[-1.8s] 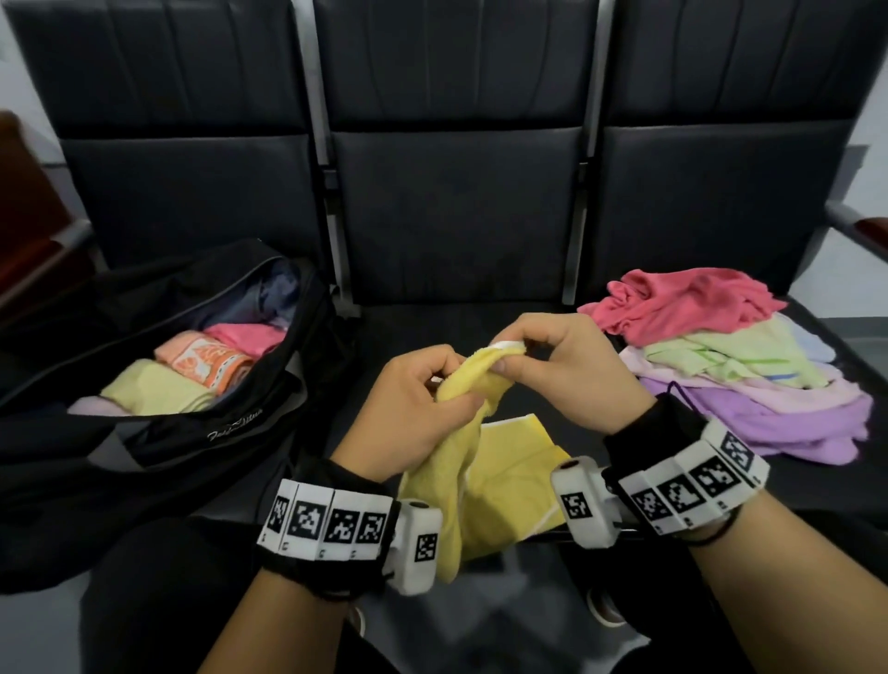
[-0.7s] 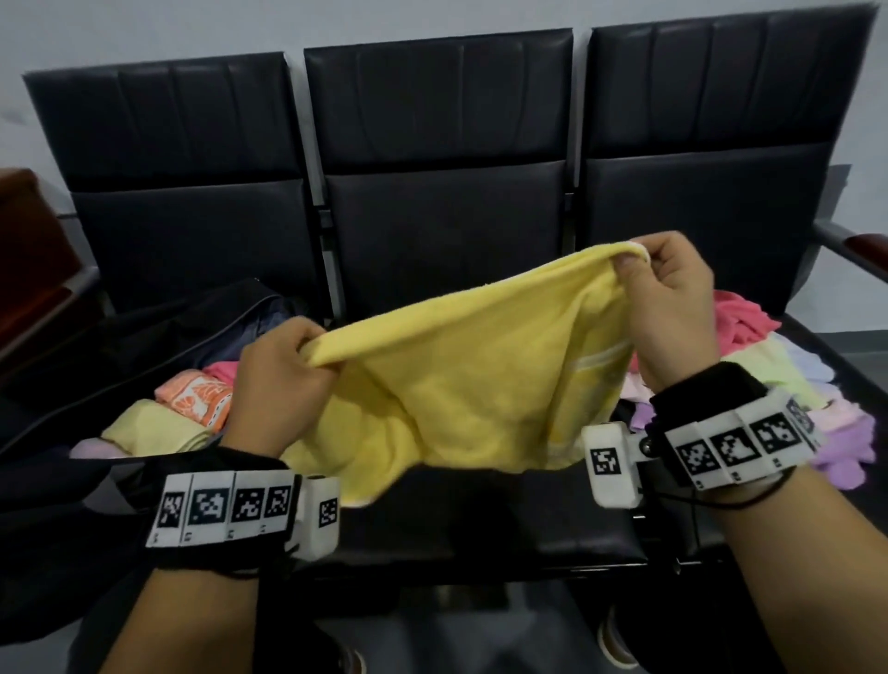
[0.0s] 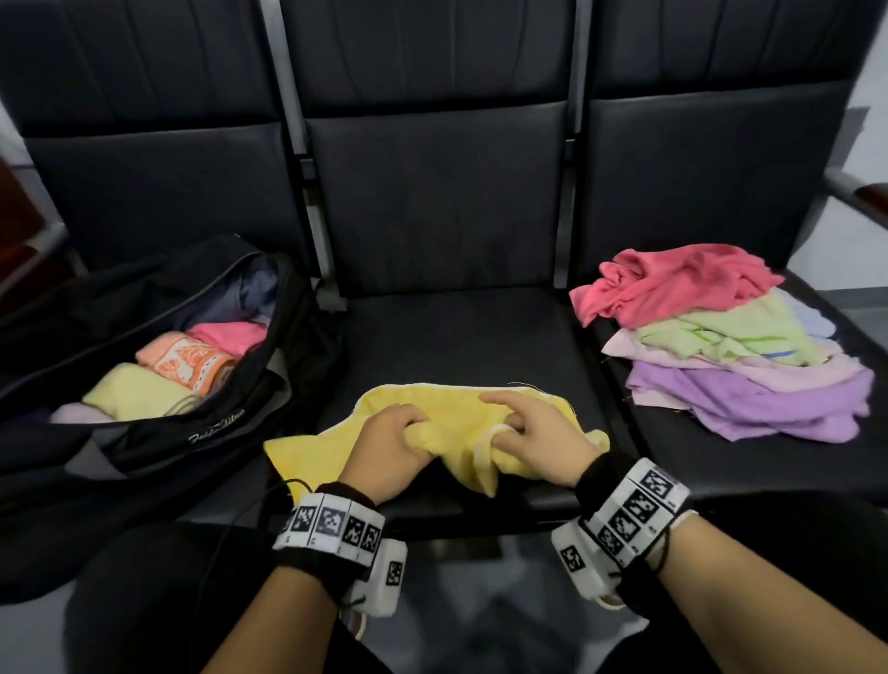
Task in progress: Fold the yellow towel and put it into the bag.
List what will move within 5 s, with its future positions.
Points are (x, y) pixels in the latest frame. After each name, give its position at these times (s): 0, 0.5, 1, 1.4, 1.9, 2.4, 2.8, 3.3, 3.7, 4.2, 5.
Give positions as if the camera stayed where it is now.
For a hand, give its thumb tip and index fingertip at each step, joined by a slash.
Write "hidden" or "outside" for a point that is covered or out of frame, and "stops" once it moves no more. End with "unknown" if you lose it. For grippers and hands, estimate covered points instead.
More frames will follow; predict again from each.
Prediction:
yellow patterned towel: (455, 428) (449, 438) (450, 413) (448, 411) (471, 429) (463, 398) (474, 445) (462, 440) (463, 436) (457, 449) (402, 404)
left hand: (432, 453)/(435, 436) (434, 455)/(433, 460) (372, 391)/(380, 399) (385, 368)/(401, 338) (444, 398)/(445, 399) (415, 382)/(429, 340) (459, 401)/(472, 374) (439, 405)/(442, 384) (446, 384)/(448, 374) (442, 397)/(448, 390) (241, 303)/(251, 286)
right hand: (497, 436)/(478, 400) (496, 416)/(484, 418) (529, 362)/(510, 343) (487, 378)/(492, 390) (498, 432)/(510, 433) (506, 383)/(479, 379) (457, 419)/(458, 419) (478, 391)/(477, 397) (447, 387)/(450, 395) (437, 398)/(447, 398) (550, 373)/(570, 366)

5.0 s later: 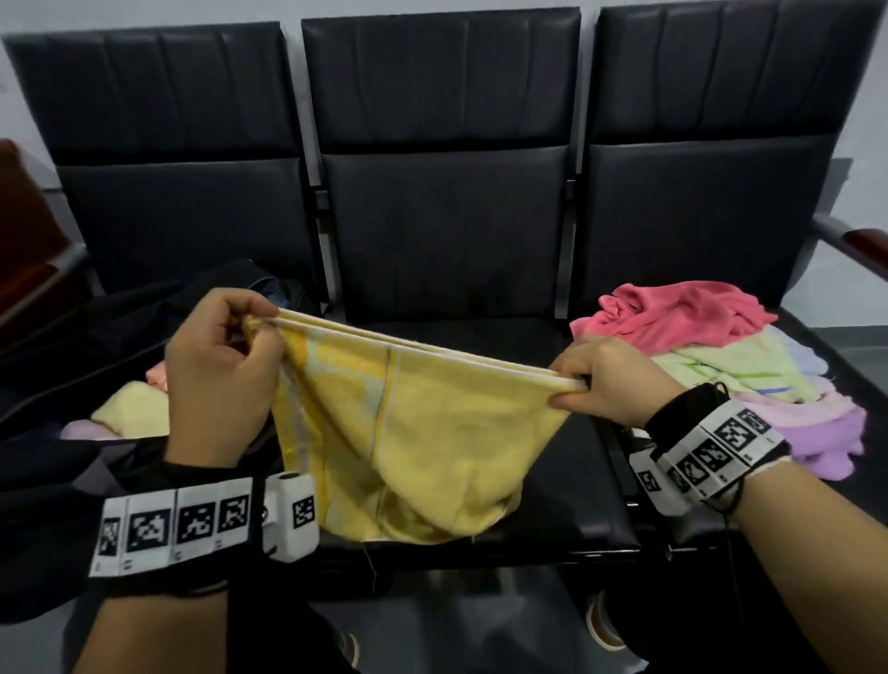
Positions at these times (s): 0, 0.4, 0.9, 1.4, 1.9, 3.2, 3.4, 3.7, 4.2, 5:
yellow patterned towel: (409, 431) (406, 415) (413, 389) (422, 415) (450, 238) (462, 451) (463, 465) (461, 467) (482, 463) (428, 468)
left hand: (263, 331)/(275, 316) (240, 318)/(250, 300) (214, 297)/(225, 276) (246, 279)/(267, 266) (238, 224)/(254, 212) (353, 403)/(357, 391) (362, 446)/(360, 429) (361, 462)/(372, 457) (389, 455)/(396, 444) (395, 482)/(402, 444)
right hand: (552, 405)/(570, 398) (563, 361)/(568, 350) (591, 285)/(597, 293) (608, 236)/(602, 211) (641, 178)/(646, 157) (561, 374)/(561, 365) (551, 417)/(565, 412) (539, 448)/(549, 450) (546, 424)/(557, 391) (443, 529)/(429, 491)

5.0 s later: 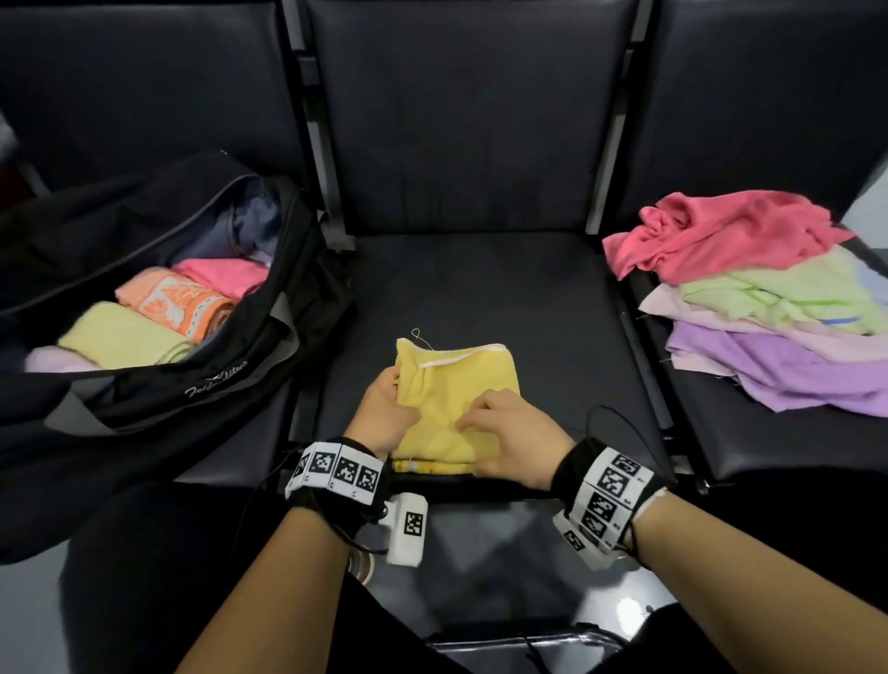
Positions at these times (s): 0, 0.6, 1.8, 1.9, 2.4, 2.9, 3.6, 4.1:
yellow patterned towel: (452, 403) (456, 408) (478, 410) (475, 409) (463, 405) (470, 410) (406, 383) (233, 331)
left hand: (414, 417)/(422, 378) (421, 410)/(420, 381) (439, 416)/(437, 406) (433, 405)/(429, 399) (420, 395)/(411, 404) (426, 411)/(422, 405) (412, 387)/(405, 336) (219, 321)/(216, 300)
right hand: (471, 468)/(454, 427) (493, 451)/(467, 445) (519, 417)/(521, 401) (514, 402)/(518, 383) (504, 388)/(516, 374) (502, 394)/(523, 390) (390, 331)/(397, 268) (231, 342)/(232, 311)

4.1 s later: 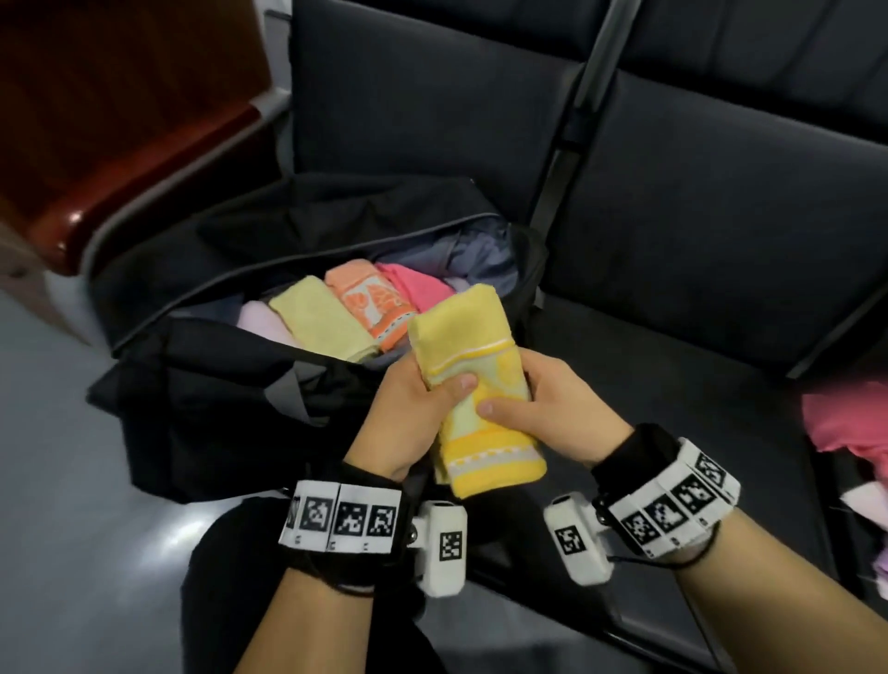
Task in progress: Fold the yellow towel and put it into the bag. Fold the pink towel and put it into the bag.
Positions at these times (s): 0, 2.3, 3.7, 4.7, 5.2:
yellow patterned towel: (476, 389) (180, 348) hidden hidden hidden
coral pink towel: (849, 424) (849, 424) (849, 424) (770, 460) (682, 457)
black duffel bag: (298, 333) (327, 327) (269, 292) stops
left hand: (469, 376)/(463, 348) (8, 235)/(49, 254) outside outside (882, 464)/outside
right hand: (478, 406)/(478, 367) (223, 377)/(200, 349) outside outside outside

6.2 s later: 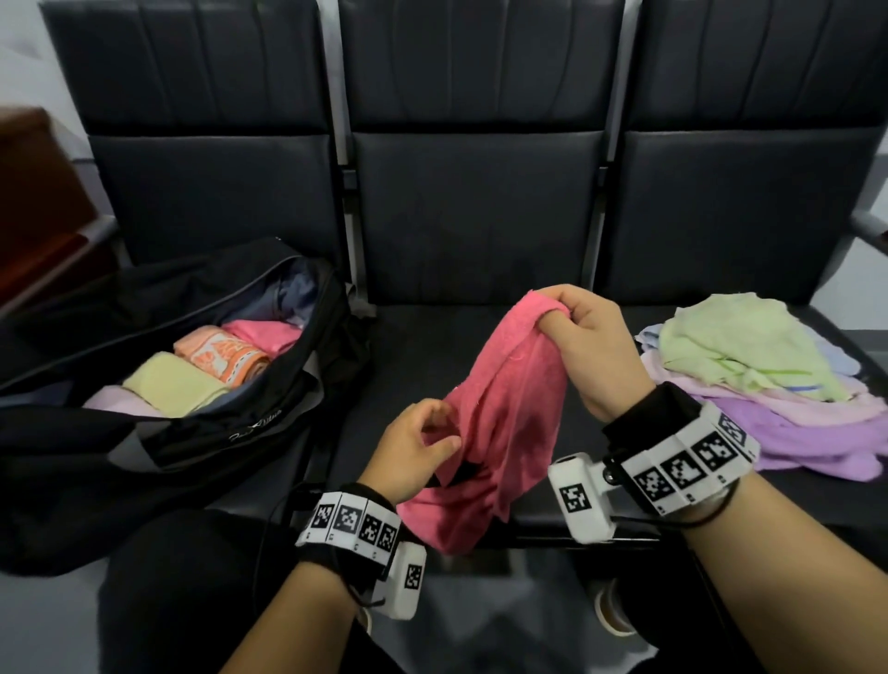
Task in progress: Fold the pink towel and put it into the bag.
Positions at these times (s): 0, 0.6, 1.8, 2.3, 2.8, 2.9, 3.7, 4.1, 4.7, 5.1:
coral pink towel: (497, 424) (498, 411) (508, 429) (482, 396) (479, 424) (484, 430) (470, 430) (467, 442) (446, 425) (427, 417)
left hand: (457, 444)/(459, 421) (398, 395)/(412, 399) (484, 380)/(482, 390) (408, 325)/(418, 327) (477, 365)/(481, 330) (490, 377)/(498, 347) (471, 371)/(476, 370) (466, 388)/(486, 382) (416, 348)/(429, 350) (325, 315)/(342, 305)
right hand: (535, 305)/(519, 306) (571, 299)/(548, 292) (560, 383)/(543, 376) (602, 368)/(589, 365) (531, 400)/(504, 387) (512, 398)/(498, 396) (488, 379)/(483, 385) (466, 385)/(482, 386) (508, 459)/(518, 451) (547, 464)/(545, 444)

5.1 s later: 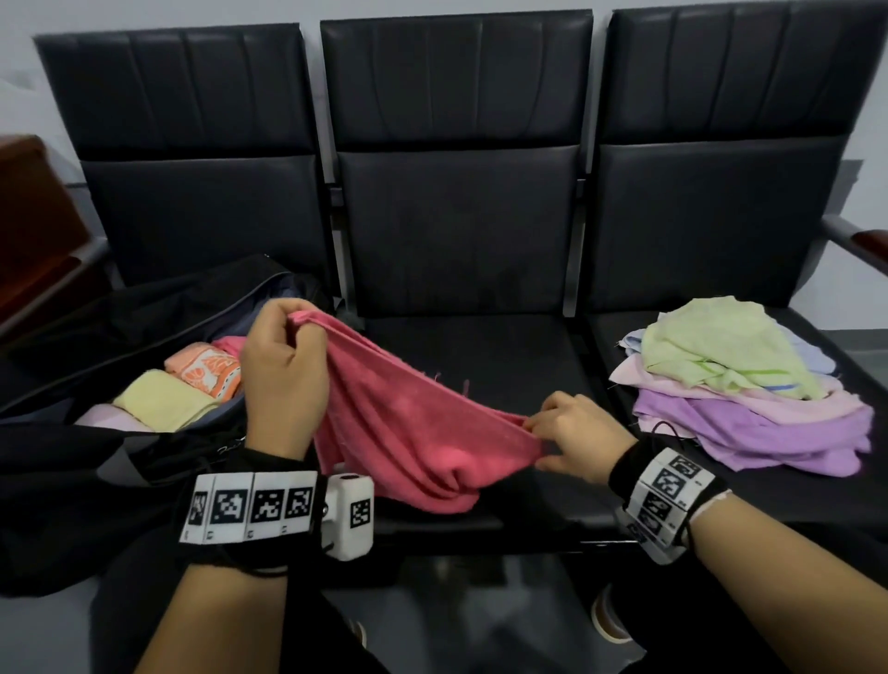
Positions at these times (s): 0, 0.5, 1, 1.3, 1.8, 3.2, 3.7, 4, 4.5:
coral pink towel: (409, 424) (412, 382) (429, 375) (440, 383) (470, 281) (478, 473) (497, 461) (462, 458) (442, 459)
left hand: (305, 327)/(321, 317) (243, 314)/(255, 297) (234, 311)/(250, 296) (270, 296)/(286, 288) (286, 253)/(295, 235) (368, 437)/(362, 427) (388, 458)/(395, 451) (405, 439)/(412, 434) (407, 469)/(404, 433)
right hand: (531, 468)/(529, 449) (570, 329)/(567, 326) (600, 296)/(601, 288) (600, 280)/(599, 275) (650, 219)/(650, 211) (577, 427)/(587, 424) (588, 422)/(596, 427) (507, 420)/(501, 410) (456, 448)/(450, 436)

